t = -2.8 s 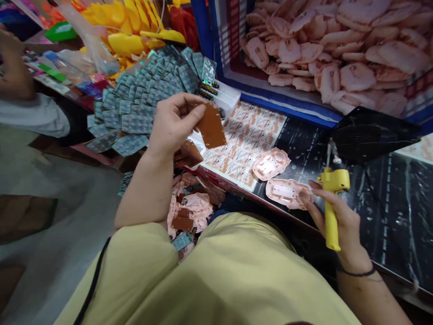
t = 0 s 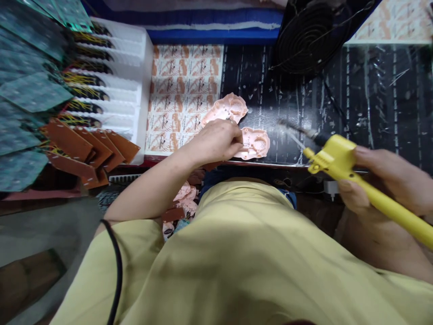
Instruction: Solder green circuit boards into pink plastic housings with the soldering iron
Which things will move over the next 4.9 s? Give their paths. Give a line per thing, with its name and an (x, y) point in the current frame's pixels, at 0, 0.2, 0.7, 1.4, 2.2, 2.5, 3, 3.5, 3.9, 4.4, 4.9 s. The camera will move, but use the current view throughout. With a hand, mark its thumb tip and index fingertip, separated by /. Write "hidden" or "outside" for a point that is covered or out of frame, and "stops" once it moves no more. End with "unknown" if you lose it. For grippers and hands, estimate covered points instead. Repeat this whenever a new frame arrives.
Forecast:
yellow soldering iron: (314, 156) (303, 172) (302, 169) (306, 161) (331, 147) (322, 140) (312, 133) (291, 118) (266, 100) (271, 93) (236, 80)
green circuit board: hidden hidden hidden hidden hidden hidden (56, 147) (91, 119) (217, 123) (228, 121) (159, 122)
left hand: (242, 146)/(237, 149) (237, 144)/(237, 149) (237, 145)/(237, 149) (237, 140)/(238, 141) (239, 139)/(240, 140) (237, 141)/(240, 143) (163, 146)/(153, 133) (21, 108)/(75, 103) (190, 104)/(211, 101) (238, 105)/(245, 99) (174, 61)/(182, 67)

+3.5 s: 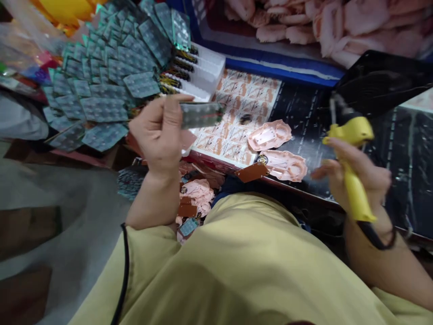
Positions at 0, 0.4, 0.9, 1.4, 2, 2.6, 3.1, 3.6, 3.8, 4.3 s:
yellow soldering iron: (345, 154) (333, 134) (342, 131) (295, 110) (338, 123) (352, 175) (337, 174) (341, 172) (355, 172) (353, 174)
green circuit board: (201, 115) (277, 141) (290, 142) (245, 129) (249, 129) (252, 128) (256, 125) (256, 125) (256, 125) hidden
pink plastic housing: (270, 135) (270, 135) (270, 135) (270, 134) (295, 146) stops
left hand: (178, 99)/(193, 101) (263, 121)/(272, 121) (307, 132)/(308, 128) (284, 93)/(278, 95) (288, 132)/(288, 134) (285, 139)/(283, 141) (285, 141)/(283, 143) stops

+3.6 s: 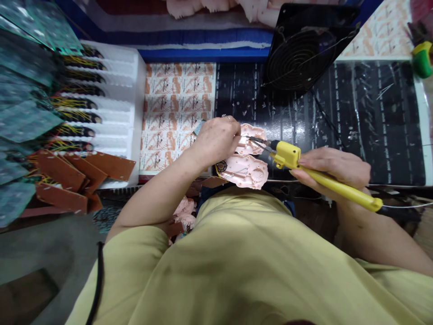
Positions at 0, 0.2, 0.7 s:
yellow soldering iron: (290, 158) (300, 156) (299, 159)
right hand: (289, 175)/(297, 173) (297, 171)/(307, 169) (298, 171)/(312, 159)

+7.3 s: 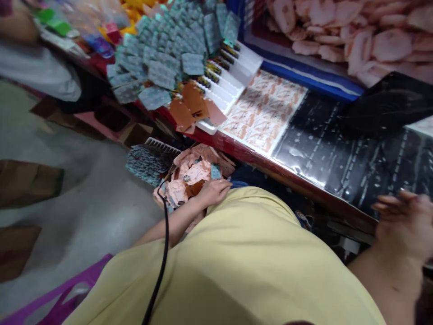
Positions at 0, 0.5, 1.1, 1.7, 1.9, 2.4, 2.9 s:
left hand: (228, 188)/(232, 187) (235, 188)/(238, 188) (235, 185)/(238, 186) (267, 134)/(272, 133) (266, 133)/(269, 125) (264, 132)/(268, 125) (256, 129)/(264, 127)

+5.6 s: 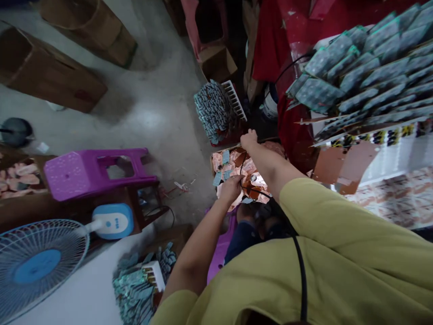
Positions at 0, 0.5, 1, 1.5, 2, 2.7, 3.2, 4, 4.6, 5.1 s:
left hand: (241, 181)/(245, 177) (237, 174)/(239, 171) (225, 161)/(228, 160) (222, 151)/(225, 149) (222, 146)/(223, 143) (222, 151)/(222, 147) unknown
right hand: (233, 139)/(236, 135) (246, 142)/(249, 138) unknown

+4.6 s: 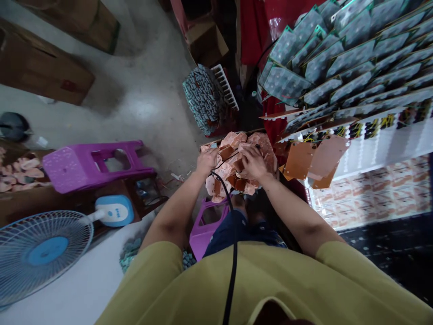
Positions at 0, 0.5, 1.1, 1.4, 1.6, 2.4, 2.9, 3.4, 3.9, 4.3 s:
pink housing with attached green circuit board: hidden hidden (226, 133) (215, 127) (204, 126) outside (390, 252) (388, 243) (397, 247) (397, 247)
left hand: (216, 156)/(220, 149) (216, 152)/(219, 147) (213, 144)/(215, 141) (200, 143)/(202, 140) (187, 144)/(187, 141) (424, 250)/(422, 211) (397, 243)/(367, 220) (384, 223)/(384, 218) outside/(411, 320) outside/(422, 324)
right hand: (243, 156)/(237, 152) (231, 151)/(232, 147) (232, 153)/(235, 150) (233, 150)/(234, 146) (237, 149)/(235, 147) (289, 245)/(282, 233) outside outside (409, 323)/(423, 318) (368, 316)/(387, 313)

